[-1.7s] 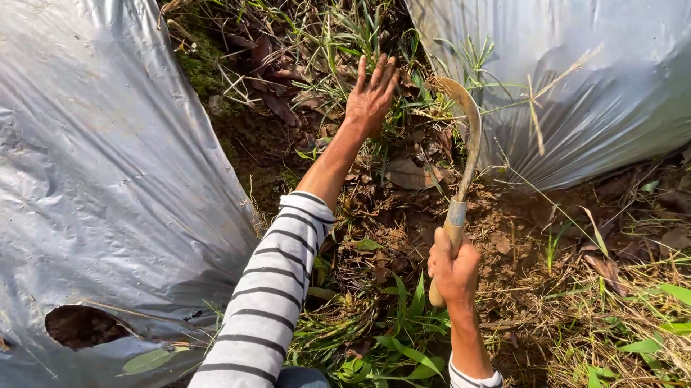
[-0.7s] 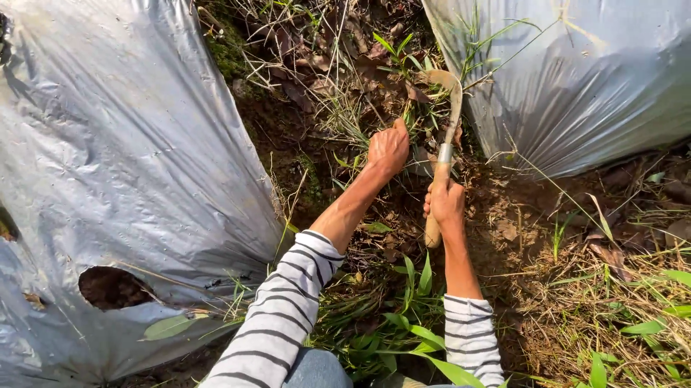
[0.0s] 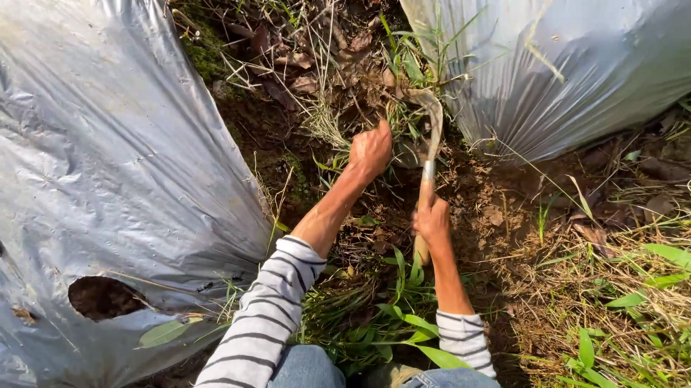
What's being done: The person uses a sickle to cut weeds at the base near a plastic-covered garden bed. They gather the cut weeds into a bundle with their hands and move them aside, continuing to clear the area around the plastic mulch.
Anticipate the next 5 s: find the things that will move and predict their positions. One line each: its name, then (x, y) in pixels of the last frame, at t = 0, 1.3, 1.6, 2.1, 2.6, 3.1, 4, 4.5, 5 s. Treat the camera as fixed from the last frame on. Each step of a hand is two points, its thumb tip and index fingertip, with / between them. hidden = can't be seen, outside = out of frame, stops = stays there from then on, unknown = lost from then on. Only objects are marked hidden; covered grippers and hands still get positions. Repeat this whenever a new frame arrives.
sickle with wooden handle: (431, 160) (430, 230) (429, 256) (415, 244) (427, 253) (476, 304) (538, 217) (434, 188) (496, 219)
tangled pile of weeds and dry stalks: (362, 307) (345, 305) (341, 306) (338, 324) (358, 287) (378, 272) (408, 178) (353, 155) (358, 164)
left hand: (379, 140)/(380, 134) (339, 282)/(347, 282) (342, 318)/(345, 288) (359, 329)/(382, 302) (371, 297)/(387, 280) (396, 264)/(409, 260) (417, 141)/(433, 130) (364, 165)/(392, 131) (361, 152)/(390, 128)
right hand: (428, 186)/(416, 209) (435, 262)/(426, 282) (436, 287)/(436, 307) (425, 278)/(429, 286) (449, 276)/(436, 300) (485, 368)/(482, 365) (518, 274)/(522, 280) (422, 230)/(430, 233) (468, 253)/(481, 252)

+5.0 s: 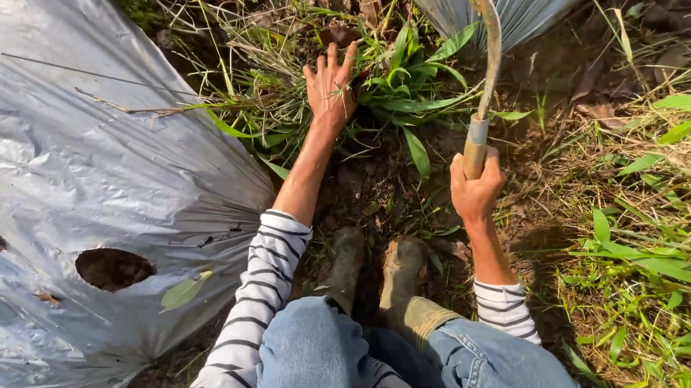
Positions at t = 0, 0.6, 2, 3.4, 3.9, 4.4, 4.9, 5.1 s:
sickle with wooden handle: (482, 111) (561, 151) (514, 166) (443, 114) (534, 120) (616, 163) outside outside
tangled pile of weeds and dry stalks: (329, 92) (330, 104) (330, 104) (339, 83) (388, 56) (475, 108) stops
left hand: (331, 81)/(353, 43) (438, 247)/(458, 225) (393, 164)/(396, 164) (377, 112)/(376, 52) (391, 128)/(383, 78) (463, 164)/(478, 157) (516, 254)/(532, 278) (550, 299)/(549, 310)
right hand: (459, 156)/(472, 151) (511, 189)/(524, 190) (485, 211)/(493, 203) (433, 164)/(441, 156) (512, 164)/(519, 170) (568, 191)/(570, 195) (528, 385)/outside outside

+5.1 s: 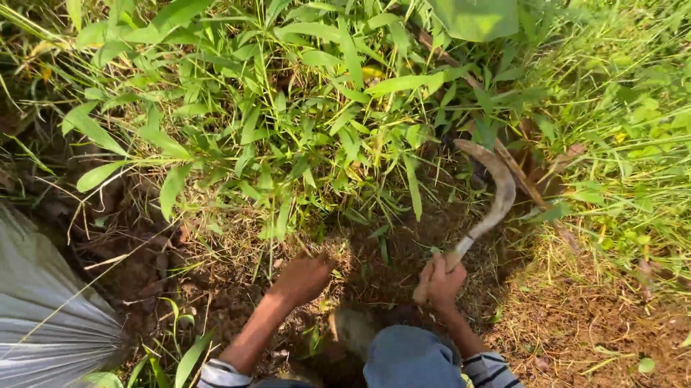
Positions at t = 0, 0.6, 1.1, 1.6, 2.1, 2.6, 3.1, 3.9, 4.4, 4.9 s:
sickle with wooden handle: (473, 235) (383, 189) (392, 201) (401, 229) (394, 231) (430, 251) (467, 205) (374, 205) (395, 237) (382, 229)
bundle of leafy green grass: hidden (333, 147) (333, 147) (308, 208) (299, 212) (268, 192) (313, 207) (287, 200) (288, 219) (295, 230)
left hand: (320, 275)/(331, 270) (379, 204)/(406, 177) (324, 171)/(357, 156) (373, 203)/(345, 182) (346, 208)/(342, 213) (291, 172)/(296, 176) (367, 206)/(364, 198) (340, 172)/(322, 153) (313, 203)/(324, 192) (327, 209)/(335, 204)
right hand: (434, 254)/(432, 268) (381, 212)/(379, 214) (395, 234)/(394, 230) (402, 247)/(403, 257) (398, 249)/(406, 260) (433, 272)/(438, 284) (447, 225)/(434, 240) (380, 231)/(379, 243) (403, 259)/(409, 263) (389, 249)/(393, 255)

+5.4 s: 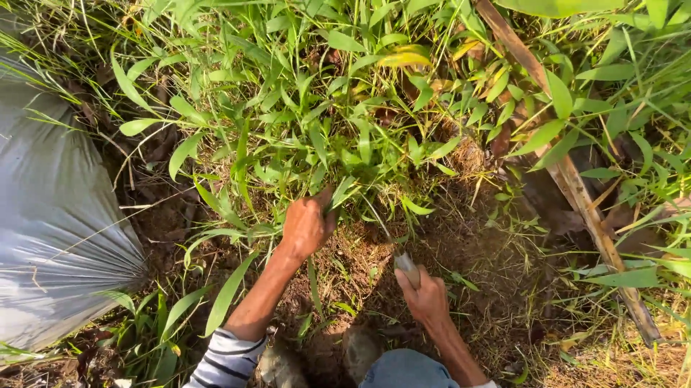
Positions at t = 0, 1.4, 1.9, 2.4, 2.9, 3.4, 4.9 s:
sickle with wooden handle: (397, 251) (410, 219) (373, 219) (425, 271) (322, 189) (357, 246) (353, 142)
bundle of leafy green grass: (281, 221) (258, 181) (263, 219) (229, 218) (229, 221) (234, 224) (257, 236)
left hand: (328, 209)/(334, 207) (316, 174)/(325, 139) (314, 193)/(318, 179) (278, 200)/(296, 193) (303, 229)/(294, 187) (273, 223)/(282, 212) (300, 230)/(317, 209)
right hand: (400, 276)/(406, 276) (400, 256)/(401, 268) (374, 245)/(375, 257) (421, 296)/(423, 288) (330, 222)/(334, 234) (359, 271)/(371, 282) (348, 174)/(348, 189)

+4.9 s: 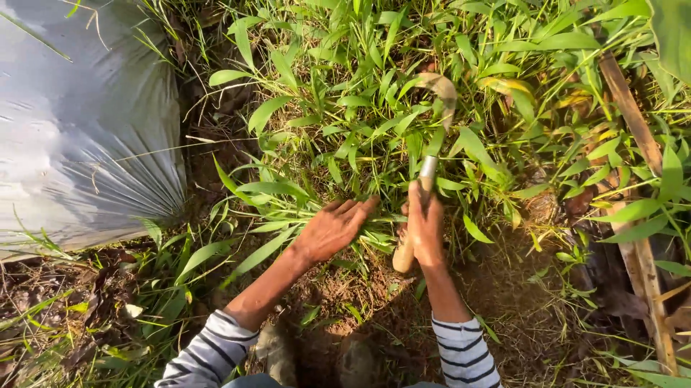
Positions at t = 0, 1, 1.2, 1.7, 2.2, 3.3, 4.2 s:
sickle with wooden handle: (431, 156) (386, 252) (395, 262) (381, 246) (377, 191) (380, 260) (340, 229)
bundle of leafy green grass: (308, 216) (283, 195) (268, 213) (263, 226) (271, 225) (234, 240) (252, 219)
left hand: (350, 223)/(374, 209) (330, 188)/(350, 166) (317, 201)/(329, 184) (305, 227)/(312, 221) (306, 226)/(324, 204) (288, 236)/(289, 234) (290, 218)/(292, 200)
right hand: (416, 185)/(408, 199) (381, 287)/(384, 292) (388, 292)/(395, 291) (380, 276)/(393, 276) (370, 223)/(373, 233) (378, 284)/(387, 285) (350, 260)/(356, 266)

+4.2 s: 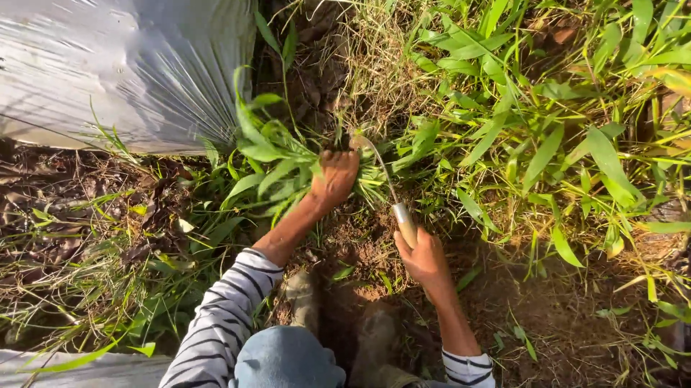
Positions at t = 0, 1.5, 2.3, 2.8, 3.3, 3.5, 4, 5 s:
sickle with wooden handle: (396, 203) (543, 257) (531, 325) (556, 342) (567, 366) (484, 297) (470, 301) (457, 332)
bundle of leafy green grass: (308, 167) (464, 184) (417, 200) (414, 199) (400, 209) (397, 211) (389, 230) (381, 257)
left hand: (345, 176)/(352, 158) (520, 236)/(537, 252) (472, 229)/(490, 218) (459, 221)/(462, 223) (438, 226)/(445, 226) (434, 227)/(447, 226) (430, 250)/(440, 251) (416, 283)/(427, 282)
right hand: (400, 238)/(403, 245) (523, 288)/(505, 288) (507, 346)/(487, 356) (512, 344)/(499, 357) (503, 343)/(494, 353) (468, 325)/(467, 332) (455, 331)/(454, 340) (449, 372)/(451, 377)

